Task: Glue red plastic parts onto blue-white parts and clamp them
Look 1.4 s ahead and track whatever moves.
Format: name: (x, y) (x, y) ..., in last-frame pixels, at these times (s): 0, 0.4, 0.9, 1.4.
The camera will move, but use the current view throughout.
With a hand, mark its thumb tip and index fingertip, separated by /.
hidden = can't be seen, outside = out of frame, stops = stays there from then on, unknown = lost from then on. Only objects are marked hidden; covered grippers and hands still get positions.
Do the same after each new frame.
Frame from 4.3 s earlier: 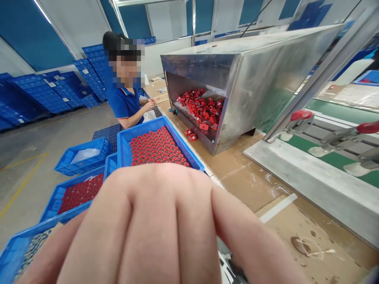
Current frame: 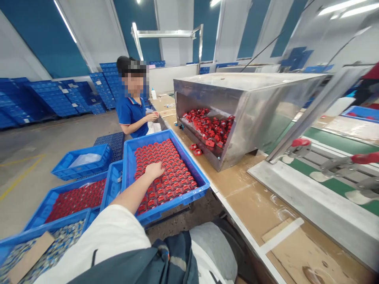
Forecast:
left hand: (163, 168)/(161, 167) (161, 152)/(162, 150) unknown

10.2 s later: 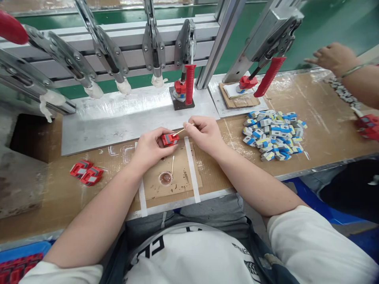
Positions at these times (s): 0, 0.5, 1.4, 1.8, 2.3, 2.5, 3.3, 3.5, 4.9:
red plastic car shell: (169, 140) (168, 139) (165, 128) (164, 129) (159, 131) (159, 129) (160, 133) (160, 138) (155, 123)
small blue-white plastic part: hidden hidden hidden (253, 120) (202, 139) (201, 139) (184, 125) (172, 138) (162, 126)
toggle clamp with red handle: (189, 84) (189, 84) (189, 84) (189, 84) (189, 84) (189, 84) (189, 84) (189, 84) (212, 37)
left hand: (177, 147)/(173, 138) (176, 146)/(173, 136) (174, 135)/(167, 119) (174, 137)/(167, 121) (172, 137)/(167, 120) (172, 138)/(161, 122) (157, 125)/(169, 125) (160, 123)/(162, 138) (155, 121)/(154, 106)
right hand: (184, 124)/(195, 134) (184, 128)/(197, 136) (227, 127)/(227, 130) (249, 123)/(250, 120) (204, 140)/(204, 137) (202, 143)/(197, 137) (185, 133)/(181, 122) (178, 142)/(168, 138) outside/(219, 48)

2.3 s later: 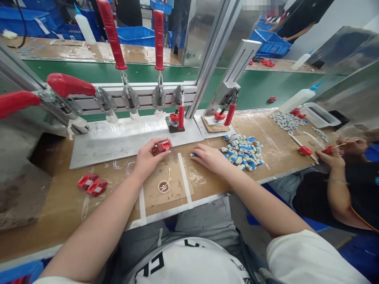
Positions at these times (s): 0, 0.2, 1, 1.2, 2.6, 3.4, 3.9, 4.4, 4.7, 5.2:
red plastic car shell: (163, 146) (163, 145) (164, 147) (163, 151) (159, 141) (163, 139) (174, 119) stops
small blue-white plastic part: (193, 155) (192, 154) (182, 141) (173, 151) (163, 144) hidden hidden hidden hidden hidden
toggle clamp with red handle: (181, 117) (181, 117) (181, 117) (181, 117) (195, 99) (185, 96) (185, 96) (190, 112) (188, 117) (188, 120)
assembled red and blue-white toy: (174, 119) (174, 119) (174, 119) (174, 119) (174, 119) (177, 117) (193, 155) stops
left hand: (172, 151)/(167, 139) (171, 151)/(163, 140) (162, 142)/(169, 143) (163, 141)/(163, 152) (159, 139)/(158, 129) (173, 143)/(165, 134) (179, 122)/(174, 116) stops
right hand: (194, 155)/(194, 153) (193, 157)/(189, 153) (181, 147)/(179, 140) (176, 153)/(170, 151) (208, 90)/(200, 102) (171, 121)/(177, 114) (203, 119)/(197, 113) (192, 98)/(184, 103) (189, 113)/(182, 114) (188, 114)/(182, 114)

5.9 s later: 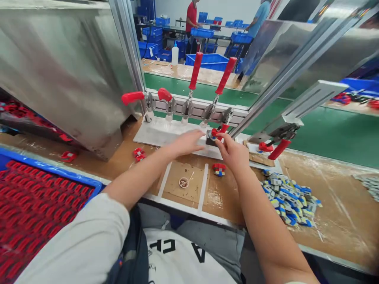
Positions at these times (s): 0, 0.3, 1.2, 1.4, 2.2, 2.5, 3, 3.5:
red plastic car shell: (141, 158) (143, 158) (193, 144) (187, 143) (194, 155) stops
thin wooden glue stick: hidden (187, 182) hidden hidden (207, 156) stops
left hand: (194, 150)/(193, 141) (143, 166)/(140, 159) (191, 135)/(197, 142) (182, 132)/(193, 142) (200, 162)/(199, 154) (198, 163)/(200, 156) stops
right hand: (213, 142)/(212, 141) (186, 179)/(198, 183) (183, 177)/(190, 181) (184, 178)/(192, 183) (211, 151)/(217, 162) (210, 149)/(214, 160) stops

